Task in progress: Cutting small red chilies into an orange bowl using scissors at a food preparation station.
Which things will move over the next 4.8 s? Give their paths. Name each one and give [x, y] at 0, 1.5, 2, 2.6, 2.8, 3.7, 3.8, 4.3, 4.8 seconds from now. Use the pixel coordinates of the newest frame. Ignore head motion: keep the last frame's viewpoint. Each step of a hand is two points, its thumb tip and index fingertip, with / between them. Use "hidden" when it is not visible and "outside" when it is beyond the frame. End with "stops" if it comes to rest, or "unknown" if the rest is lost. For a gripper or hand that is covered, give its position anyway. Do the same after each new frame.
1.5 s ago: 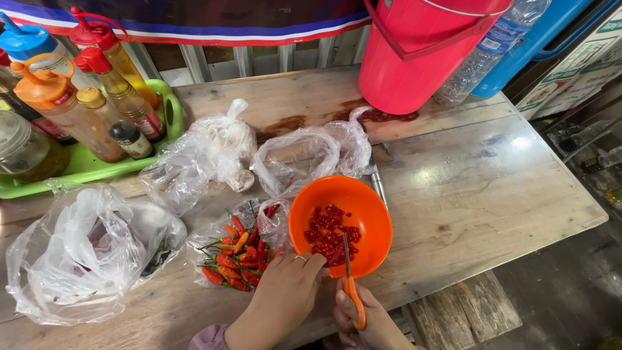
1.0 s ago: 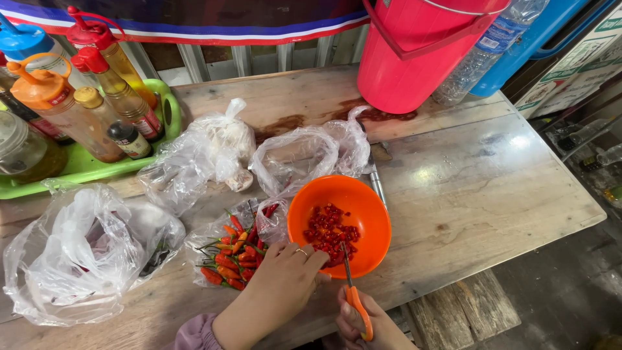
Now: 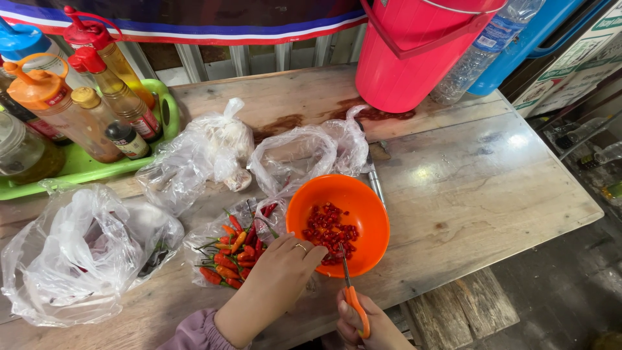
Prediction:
orange-handled scissors: [350, 291] [337, 244] [308, 186] [341, 272] [347, 288] [344, 289] [342, 289] [341, 290] [347, 287]
red chili with green stem: [332, 255] [322, 203] [286, 166] [323, 240] [331, 257] [335, 255] [333, 253] [328, 249] [328, 248]
left hand: [300, 265]/[319, 257] [315, 215]/[315, 205] [278, 174]/[287, 163] [320, 245]/[319, 238] [324, 262]/[329, 258] [323, 259]/[331, 253] [321, 256]/[329, 251] [323, 251]/[321, 247] [318, 251]/[313, 250]
right hand: [338, 301]/[342, 311] [320, 255]/[331, 268] [293, 192]/[302, 206] [328, 290]/[333, 292] [337, 299]/[334, 300] [332, 299]/[334, 306] [327, 296]/[333, 307] [328, 303]/[334, 309] [329, 295]/[339, 306]

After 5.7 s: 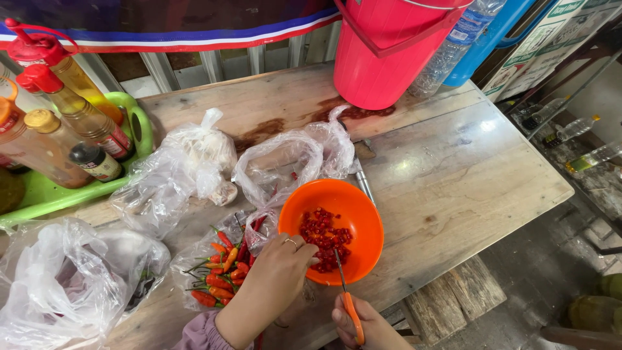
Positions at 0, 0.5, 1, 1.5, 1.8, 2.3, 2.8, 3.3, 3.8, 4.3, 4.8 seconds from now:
orange-handled scissors: [346, 296] [348, 297] [346, 297] [346, 295] [345, 295] [346, 295] [346, 296] [346, 295] [341, 297] [356, 297] [364, 301]
red chili with green stem: [324, 256] [331, 260] [328, 259] [326, 258] [328, 260] [328, 258] [329, 261] [327, 256] [308, 226] [290, 198] [272, 170]
left hand: [312, 257]/[311, 259] [304, 265]/[326, 259] [301, 267]/[322, 251] [317, 259]/[309, 262] [305, 265]/[317, 264] [317, 259]/[313, 262] [324, 265]/[316, 267] [320, 258]/[320, 253] [321, 263]/[319, 266] [272, 186]/[277, 167] [255, 285]/[249, 279]
right hand: [330, 305]/[337, 317] [337, 312]/[342, 319] [337, 308]/[338, 313] [330, 309]/[341, 317] [334, 306]/[339, 312] [332, 308]/[342, 317] [334, 309]/[343, 318] [336, 308]/[336, 312] [326, 310]/[340, 321] [341, 312]/[353, 317] [350, 317]/[355, 319]

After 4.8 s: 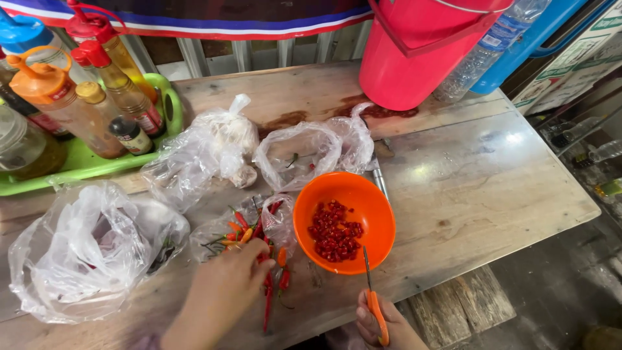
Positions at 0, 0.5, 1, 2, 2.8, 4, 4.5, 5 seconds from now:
orange-handled scissors: [371, 294] [372, 296] [369, 293] [375, 293] [357, 297] [354, 282] stops
long red chili with green stem: [267, 301] [254, 274] [241, 245] [237, 250] [312, 265] [314, 250] [310, 242] [315, 243]
left hand: [268, 264]/[263, 258] [265, 258]/[262, 247] [247, 251]/[229, 232] [227, 252]/[231, 230] [295, 279]/[290, 268] [293, 259]/[286, 255] [288, 251]/[279, 248] [296, 252]/[285, 253]
right hand: [355, 307]/[361, 310] [354, 311]/[366, 315] [352, 310]/[365, 313] [358, 309]/[373, 314] [341, 314]/[359, 316] [335, 293]/[354, 305] stops

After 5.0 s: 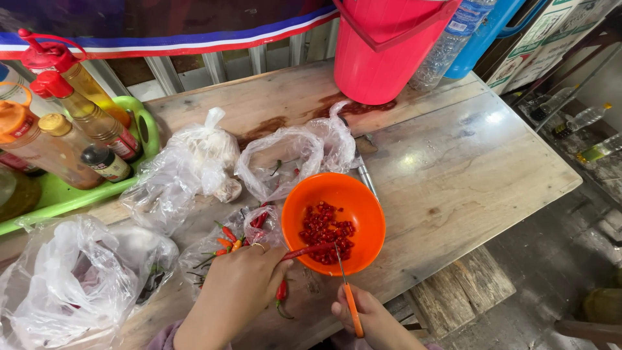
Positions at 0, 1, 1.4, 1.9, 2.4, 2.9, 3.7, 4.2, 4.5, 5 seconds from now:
long red chili with green stem: [304, 251] [314, 260] [315, 257] [320, 259] [317, 251] [323, 258] [322, 259] [320, 256] stops
left hand: [287, 262]/[276, 264] [301, 272]/[290, 269] [300, 268]/[292, 262] [310, 272]/[305, 257] [305, 262]/[298, 254] [311, 271]/[307, 261] [314, 272]/[308, 263] [310, 270]/[307, 258] [307, 271]/[308, 260] [300, 266]/[302, 263]
right hand: [330, 301]/[350, 306] [331, 304]/[348, 312] [330, 305]/[348, 314] [333, 304]/[342, 309] [332, 306]/[347, 314] stops

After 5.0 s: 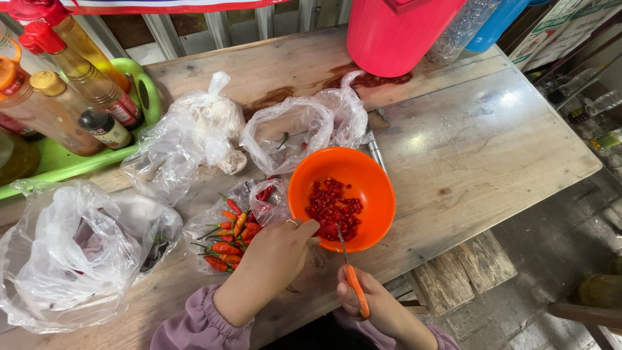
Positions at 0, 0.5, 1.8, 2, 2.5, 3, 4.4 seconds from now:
left hand: [305, 241]/[308, 238] [301, 243]/[315, 234] [324, 243]/[320, 237] [324, 242]/[321, 235] [306, 241]/[317, 231] [308, 235]/[311, 232] [312, 250]/[326, 239]

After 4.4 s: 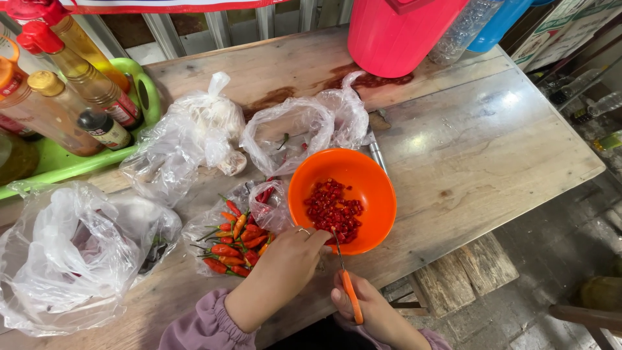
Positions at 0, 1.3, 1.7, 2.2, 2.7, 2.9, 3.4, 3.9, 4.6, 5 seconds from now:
orange-handled scissors: [344, 273] [344, 275] [345, 276] [344, 272] [344, 274] [345, 273] [345, 274] [344, 275] [361, 265] [372, 267]
long red chili with green stem: [331, 240] [329, 238] [332, 242] [331, 239] [331, 237] [332, 238] [330, 237] [331, 240] [282, 145] [284, 134]
left hand: [312, 252]/[326, 242] [321, 241]/[318, 239] [320, 247]/[322, 247] [310, 247]/[324, 240] [321, 239]/[321, 239] [318, 244]/[322, 246] [319, 237]/[322, 240] [320, 243]/[321, 248] [278, 148]/[272, 158] [257, 148]/[272, 154]
right hand: [331, 288]/[345, 297] [329, 293]/[343, 297] [331, 292]/[342, 297] [330, 287]/[347, 296] [331, 292]/[346, 296] [333, 289]/[347, 297] [334, 290]/[347, 297] [330, 290]/[347, 299] [345, 281]/[361, 287] [355, 283]/[371, 290]

